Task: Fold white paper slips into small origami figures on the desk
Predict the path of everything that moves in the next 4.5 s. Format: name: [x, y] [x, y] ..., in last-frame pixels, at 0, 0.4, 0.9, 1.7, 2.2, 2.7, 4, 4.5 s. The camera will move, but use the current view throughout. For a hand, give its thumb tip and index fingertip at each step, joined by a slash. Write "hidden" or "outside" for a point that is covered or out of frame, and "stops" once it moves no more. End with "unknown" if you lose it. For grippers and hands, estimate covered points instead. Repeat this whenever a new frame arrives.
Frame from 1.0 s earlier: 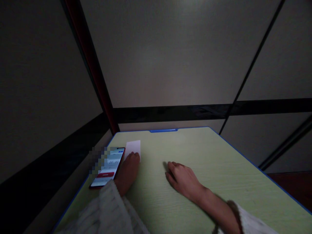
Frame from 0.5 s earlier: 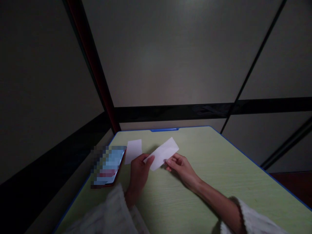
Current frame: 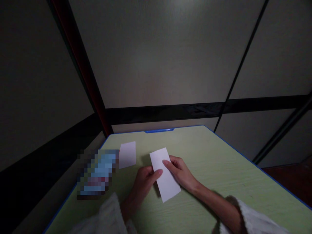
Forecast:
white paper slip: [165, 174] [157, 168] [154, 164] [164, 170] [164, 163] [162, 165] [163, 166] [160, 170]
left hand: [164, 171]/[163, 177] [156, 163]/[155, 170] [155, 162]/[155, 167] [159, 172]/[159, 176] [162, 174]/[156, 171] [163, 175]/[164, 180] [161, 172]/[160, 181] [157, 168]/[152, 163]
right hand: [163, 162]/[163, 170] [169, 161]/[163, 161] [164, 175]/[159, 173] [166, 165]/[169, 168] [168, 159]/[170, 163] [167, 159]/[170, 164] [165, 162]/[167, 167] [163, 166]/[166, 172]

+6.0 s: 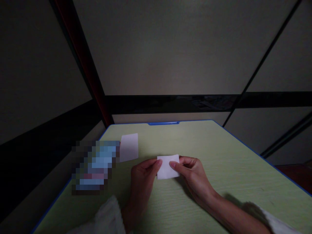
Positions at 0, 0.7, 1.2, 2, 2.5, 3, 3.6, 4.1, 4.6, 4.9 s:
white paper slip: [168, 167] [167, 167] [166, 167] [175, 169] [179, 178] [169, 164] [167, 162] [170, 163] [173, 165] [172, 166]
left hand: [162, 162]/[164, 160] [161, 160]/[162, 161] [160, 161]/[161, 163] [168, 167]/[168, 175] [173, 173]/[175, 186] [165, 164]/[168, 174] [165, 163]/[166, 168] [166, 164]/[167, 172] [168, 166]/[169, 178] [168, 167]/[168, 179]
right hand: [172, 163]/[174, 170] [173, 159]/[177, 164] [172, 161]/[177, 164] [179, 156]/[192, 161] [172, 166]/[184, 155] [173, 162]/[183, 152] [174, 159]/[186, 161] [176, 158]/[186, 157] [181, 154]/[193, 156] [182, 152]/[194, 154]

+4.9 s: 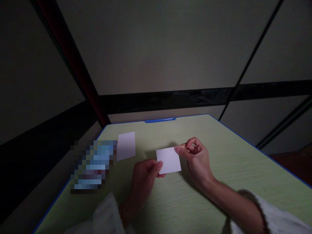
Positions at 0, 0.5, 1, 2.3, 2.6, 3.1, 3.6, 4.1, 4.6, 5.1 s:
white paper slip: [168, 161] [166, 160] [170, 180] [164, 171] [170, 172] [173, 192] [187, 168] [170, 180] [159, 164] [164, 156]
left hand: [164, 162]/[165, 174] [162, 162]/[161, 175] [169, 169]/[166, 180] [150, 155]/[147, 169] [158, 158]/[156, 172] [167, 169]/[162, 181] [163, 168]/[164, 179] [164, 162]/[157, 174] [150, 154]/[148, 165] [163, 160]/[159, 169]
right hand: [177, 147]/[189, 148] [173, 149]/[174, 158] [166, 159]/[171, 168] [177, 149]/[181, 157] [171, 155]/[177, 166] [167, 169]/[176, 178] [180, 148]/[186, 155] [167, 162]/[174, 170] [170, 159]/[175, 157] [175, 146]/[176, 147]

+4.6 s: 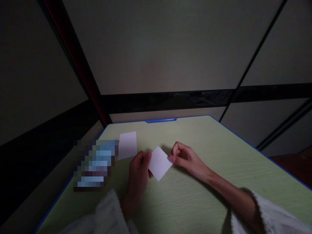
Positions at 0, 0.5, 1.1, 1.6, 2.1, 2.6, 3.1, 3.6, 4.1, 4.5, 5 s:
white paper slip: [159, 163] [165, 156] [159, 153] [161, 157] [162, 161] [161, 162] [162, 163] [164, 159] stops
left hand: [151, 154]/[149, 164] [163, 159]/[160, 168] [156, 153]/[155, 159] [156, 155]/[159, 158] [156, 155]/[159, 151] [157, 157]/[160, 152] [159, 161]/[162, 161] [164, 165]/[164, 163] [163, 161]/[161, 164] [162, 158]/[157, 154] [162, 158]/[159, 155]
right hand: [171, 158]/[176, 157] [175, 146]/[177, 147] [170, 164]/[163, 154] [169, 167]/[164, 159] [171, 179]/[164, 159] [168, 169]/[166, 165] [167, 159]/[171, 165] [168, 155]/[172, 164] [166, 158]/[173, 164] [165, 157]/[168, 162] [166, 156]/[168, 161]

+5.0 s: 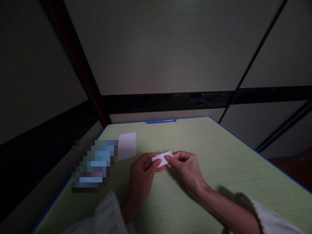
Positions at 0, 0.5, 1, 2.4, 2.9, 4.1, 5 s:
white paper slip: [162, 159] [163, 159] [163, 160] [169, 168] [168, 167] [164, 171] [165, 165]
left hand: [162, 159]/[159, 156] [162, 160]/[160, 157] [162, 159]/[159, 158] [172, 174]/[170, 177] [173, 173]/[173, 175] [164, 163]/[161, 181] [161, 159]/[163, 170]
right hand: [166, 157]/[168, 162] [167, 155]/[168, 162] [166, 156]/[171, 163] [169, 158]/[177, 141] [165, 160]/[168, 161] [165, 161]/[166, 172] [161, 159]/[165, 170]

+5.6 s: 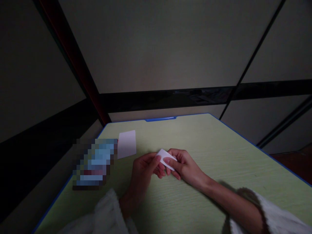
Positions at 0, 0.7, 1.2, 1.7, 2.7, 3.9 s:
white paper slip: [167, 160] [167, 171] [168, 170] [165, 171] [167, 183] [167, 162]
left hand: [163, 157]/[165, 164] [164, 159]/[160, 174] [165, 159]/[161, 173] [162, 158]/[156, 171] [166, 168]/[165, 178] [160, 156]/[158, 167]
right hand: [163, 157]/[166, 167] [161, 170]/[166, 178] [161, 168]/[166, 177] [163, 163]/[170, 174] [165, 164]/[173, 174] [169, 152]/[172, 164]

